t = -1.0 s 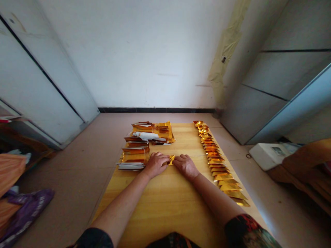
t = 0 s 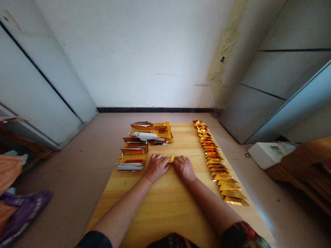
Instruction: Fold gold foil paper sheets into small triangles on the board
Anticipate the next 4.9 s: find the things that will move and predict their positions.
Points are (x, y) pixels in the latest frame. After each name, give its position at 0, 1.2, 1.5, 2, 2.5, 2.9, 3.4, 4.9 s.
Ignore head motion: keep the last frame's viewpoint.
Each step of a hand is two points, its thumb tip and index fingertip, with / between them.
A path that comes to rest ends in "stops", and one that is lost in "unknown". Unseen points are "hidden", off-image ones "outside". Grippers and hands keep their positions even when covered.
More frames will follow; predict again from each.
right hand: (173, 163)/(173, 164) (175, 165)/(175, 165) (176, 164)/(175, 163) (175, 165)/(175, 165) (175, 166)/(176, 168) (176, 165)/(175, 166) (176, 161)/(176, 163) (177, 158)/(177, 158)

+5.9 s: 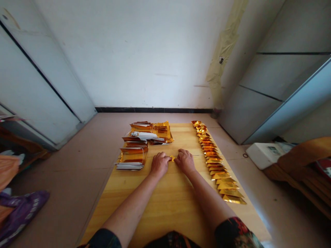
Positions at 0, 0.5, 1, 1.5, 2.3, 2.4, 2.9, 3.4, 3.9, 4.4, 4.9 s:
left hand: (168, 160)/(172, 160) (165, 161)/(170, 158) (165, 160)/(168, 159) (165, 162)/(167, 164) (165, 161)/(165, 163) (165, 162)/(165, 162) (165, 162)/(165, 163) (166, 161)/(165, 164) (165, 161)/(166, 159) (167, 161)/(170, 160) (165, 161)/(168, 160)

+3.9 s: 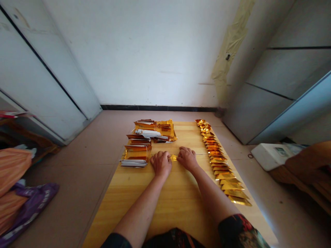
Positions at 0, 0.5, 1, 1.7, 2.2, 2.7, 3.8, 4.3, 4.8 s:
right hand: (179, 157)/(179, 158) (184, 155)/(180, 154) (177, 159)/(174, 159) (173, 159)/(174, 158) (180, 159)/(178, 157) (171, 158)/(177, 156) (174, 158)/(172, 157) (174, 156)/(174, 158) (176, 153)/(174, 155)

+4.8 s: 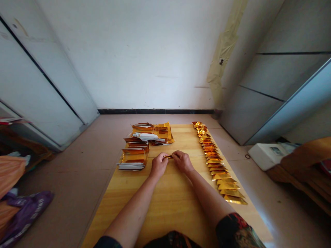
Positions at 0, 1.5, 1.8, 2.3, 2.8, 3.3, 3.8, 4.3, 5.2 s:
folded gold foil paper: (170, 157) (171, 156) (170, 156) (170, 155) (172, 155) (180, 141) (171, 151) (169, 156) (170, 157)
left hand: (166, 158)/(169, 156) (168, 159)/(171, 154) (168, 159)/(173, 154) (168, 159)/(172, 152) (168, 157)/(171, 150) (170, 158)/(167, 148) (172, 153)/(172, 149) (168, 157)/(168, 149) (170, 159)/(172, 153)
right hand: (173, 155)/(171, 157) (173, 157)/(171, 157) (170, 156)/(169, 157) (172, 156)/(171, 157) (175, 155)/(174, 158) (185, 140)/(184, 143) (175, 152)/(175, 155) (173, 155)/(173, 158) (173, 157)/(172, 159)

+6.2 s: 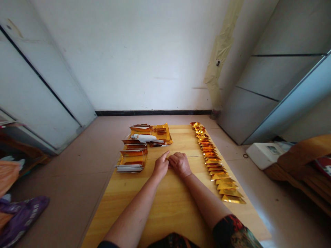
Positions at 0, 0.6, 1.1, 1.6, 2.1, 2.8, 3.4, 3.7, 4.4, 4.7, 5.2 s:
folded gold foil paper: (168, 159) (171, 159) (171, 159) (171, 157) (171, 159) (171, 157) (171, 160) (171, 160) (173, 158) stops
left hand: (168, 161)/(169, 150) (169, 158)/(170, 154) (168, 160)/(170, 155) (167, 159)/(169, 154) (168, 158)/(170, 155) (172, 159)/(172, 157) (170, 157)/(167, 162) (171, 159)/(167, 164) (171, 163)/(174, 156) stops
right hand: (170, 159)/(170, 162) (175, 160)/(174, 160) (176, 161)/(174, 157) (176, 161)/(173, 154) (176, 161)/(174, 152) (174, 159)/(173, 157) (173, 162)/(171, 159) (172, 162)/(173, 160) (174, 158)/(176, 157) stops

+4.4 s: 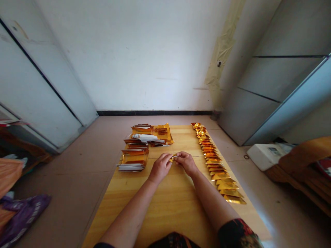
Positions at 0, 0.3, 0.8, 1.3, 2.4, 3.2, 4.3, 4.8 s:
folded gold foil paper: (173, 158) (174, 157) (175, 157) (173, 159) (167, 158) (168, 159) (173, 165) (174, 166)
left hand: (172, 163)/(174, 156) (171, 161)/(173, 157) (171, 160)/(174, 158) (168, 160)/(171, 160) (170, 160)/(167, 161) (167, 157)/(166, 159) (167, 165)/(169, 161) (169, 169)/(171, 170)
right hand: (175, 158)/(176, 157) (175, 159)/(176, 157) (176, 157)/(177, 156) (174, 159)/(176, 158) (172, 161)/(172, 161) (171, 164)/(170, 163) (179, 161)/(180, 162) (179, 162)/(178, 162)

